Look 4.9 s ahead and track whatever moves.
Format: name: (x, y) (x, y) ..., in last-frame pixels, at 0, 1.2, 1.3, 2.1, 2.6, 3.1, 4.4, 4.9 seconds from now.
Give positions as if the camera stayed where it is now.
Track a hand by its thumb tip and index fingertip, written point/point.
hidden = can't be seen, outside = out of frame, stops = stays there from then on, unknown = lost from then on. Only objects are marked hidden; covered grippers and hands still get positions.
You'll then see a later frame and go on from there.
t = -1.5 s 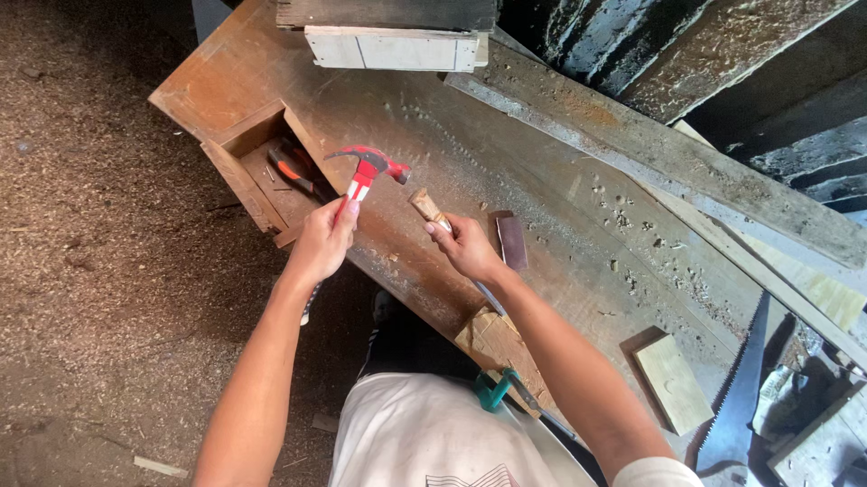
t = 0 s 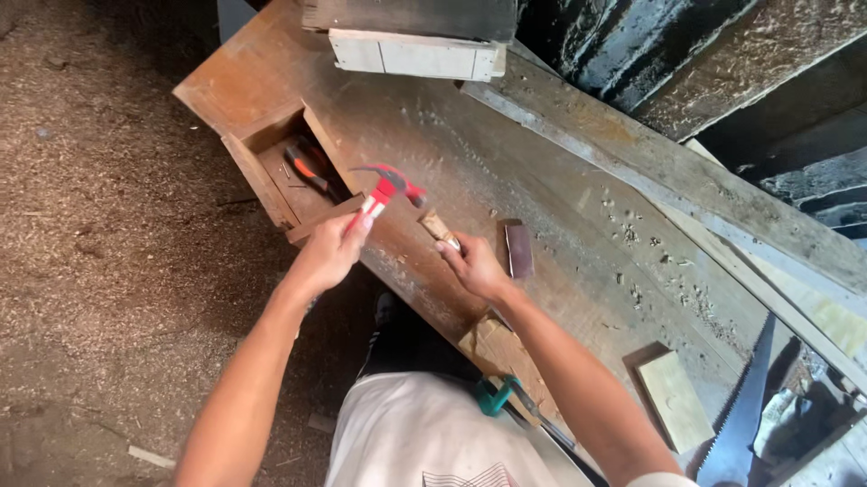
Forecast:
red claw hammer: (371, 208) (373, 217) (375, 220) (376, 223) (341, 211) (324, 195) (353, 211) (375, 231)
left hand: (367, 218)/(360, 245) (372, 232)/(367, 247) (368, 226)/(368, 236) (374, 232)/(371, 235) (340, 220)/(340, 246) (331, 212)/(339, 238) (356, 219)/(359, 249) (371, 237)/(371, 244)

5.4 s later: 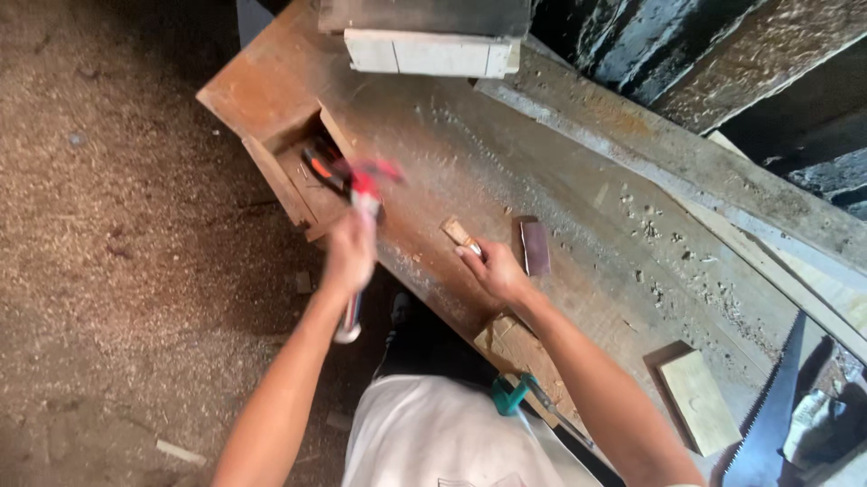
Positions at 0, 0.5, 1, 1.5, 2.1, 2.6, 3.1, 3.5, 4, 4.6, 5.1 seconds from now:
red claw hammer: (364, 206) (426, 238) (375, 208) (404, 224) (380, 210) (386, 221) (364, 201) (405, 227) (373, 204) (377, 203) (402, 225)
left hand: (366, 213)/(372, 229) (419, 244)/(407, 253) (378, 215)/(382, 241) (399, 233)/(392, 252) (385, 225)/(387, 243) (388, 230)/(388, 235) (365, 212)/(377, 238) (402, 233)/(398, 251) (376, 212)/(381, 239) (379, 209)/(385, 239) (398, 232)/(392, 259)

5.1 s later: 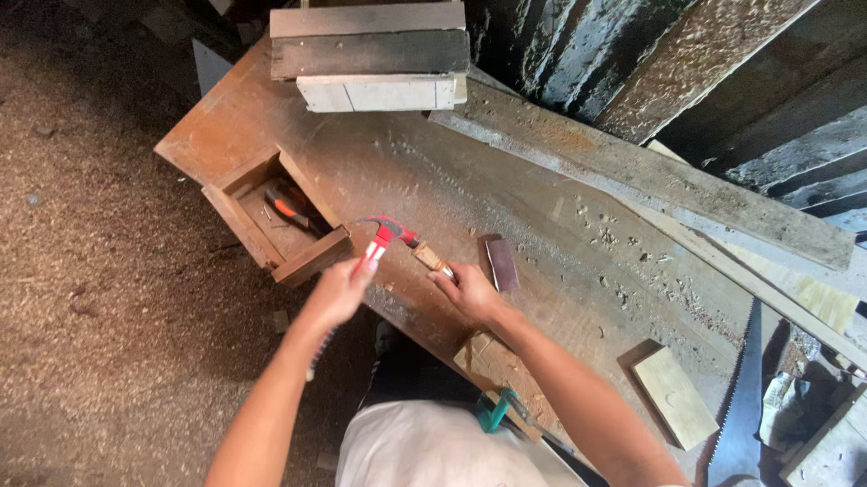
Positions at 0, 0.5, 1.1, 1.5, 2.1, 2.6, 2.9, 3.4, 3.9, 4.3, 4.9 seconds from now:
red claw hammer: (374, 253) (347, 233) (369, 246) (390, 249) (393, 257) (416, 254) (436, 262) (410, 252) (398, 258) (398, 271) (398, 274)
wooden-handled chisel: (454, 280) (455, 279) (508, 265) (511, 267) (474, 279) (566, 276) (574, 284) (504, 268) (501, 264) (492, 267) (481, 279)
left hand: (371, 260)/(367, 287) (347, 242)/(351, 268) (369, 253)/(376, 278) (390, 256)/(394, 282) (394, 264)/(398, 289) (416, 261)/(417, 286) (434, 269)/(432, 294) (411, 262)/(412, 287) (399, 265)/(401, 291) (401, 279)/(408, 302) (400, 280)/(409, 304)
right hand: (432, 276)/(446, 283) (433, 276)/(446, 282) (491, 244)/(488, 256) (497, 242)/(493, 256) (450, 264)/(455, 274) (572, 247)/(558, 259) (583, 254)/(567, 264) (489, 239)/(490, 260) (479, 237)/(483, 257) (468, 244)/(475, 262) (454, 263)/(463, 278)

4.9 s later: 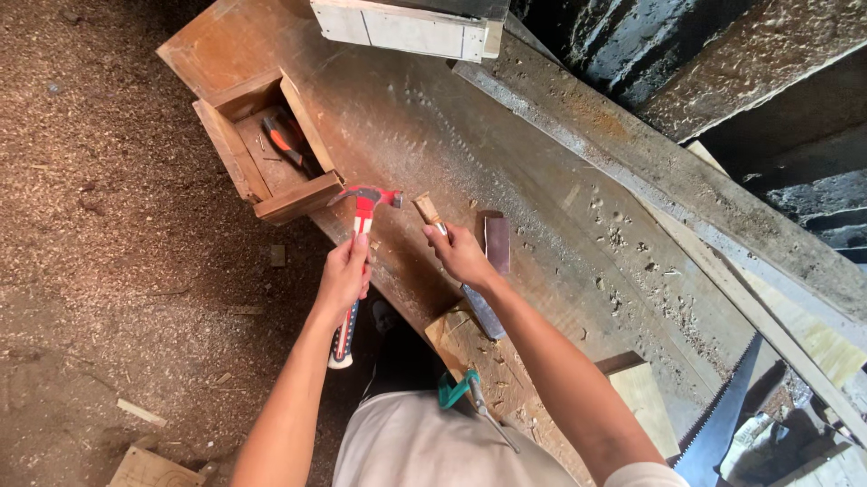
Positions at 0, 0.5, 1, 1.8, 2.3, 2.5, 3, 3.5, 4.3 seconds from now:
red claw hammer: (362, 227) (346, 199) (346, 167) (353, 161) (365, 165) (364, 164) (368, 171) (370, 178) (362, 155)
left hand: (362, 234)/(369, 260) (346, 209)/(342, 234) (347, 172)/(344, 205) (348, 168)/(344, 199) (362, 171)/(353, 204) (360, 175)/(353, 208) (365, 177)/(356, 208) (364, 185)/(355, 202) (358, 157)/(350, 191)
right hand: (426, 228)/(435, 245) (424, 231)/(438, 247) (422, 233)/(436, 245) (437, 227)/(446, 244) (428, 221)/(440, 237) (435, 216)/(445, 232) (427, 224)/(439, 235) (431, 228)/(442, 239) (428, 215)/(436, 225)

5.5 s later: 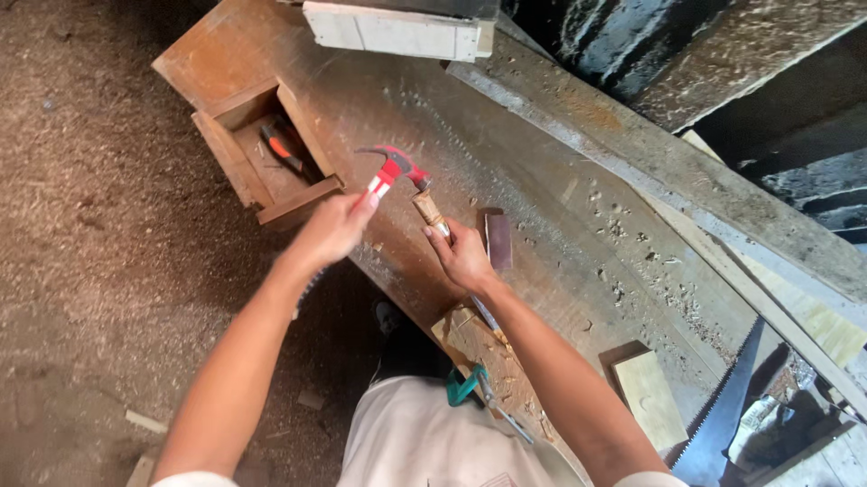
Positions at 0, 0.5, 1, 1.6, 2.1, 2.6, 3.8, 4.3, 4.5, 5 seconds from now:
red claw hammer: (378, 188) (358, 175) (371, 185) (378, 188) (355, 162) (336, 158) (374, 191) (345, 148) (377, 181) (337, 160)
left hand: (370, 194)/(359, 225) (355, 184)/(357, 216) (365, 191)/(360, 223) (369, 198)/(359, 228) (347, 180)/(352, 214) (343, 170)/(345, 205) (366, 194)/(358, 214) (349, 159)/(351, 193) (374, 192)/(361, 218) (341, 173)/(345, 206)

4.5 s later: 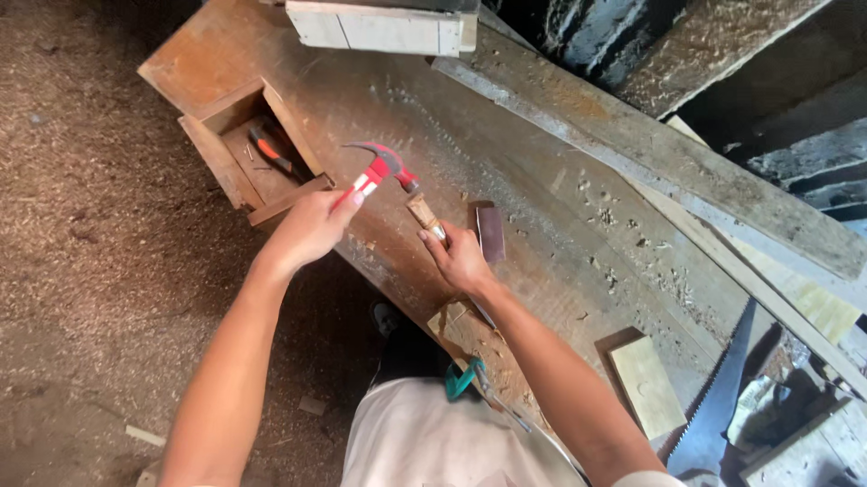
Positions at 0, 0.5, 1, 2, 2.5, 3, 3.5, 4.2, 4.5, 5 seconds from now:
red claw hammer: (363, 185) (322, 166) (371, 193) (350, 178) (355, 179) (337, 156) (372, 187) (355, 199) (369, 195) (354, 187)
left hand: (360, 196)/(349, 222) (326, 179)/(332, 211) (367, 193)/(357, 221) (346, 188)/(345, 213) (347, 192)/(348, 206) (335, 166)/(344, 204) (363, 197)/(361, 204) (354, 206)/(353, 229) (365, 201)/(362, 216) (357, 189)/(349, 208)

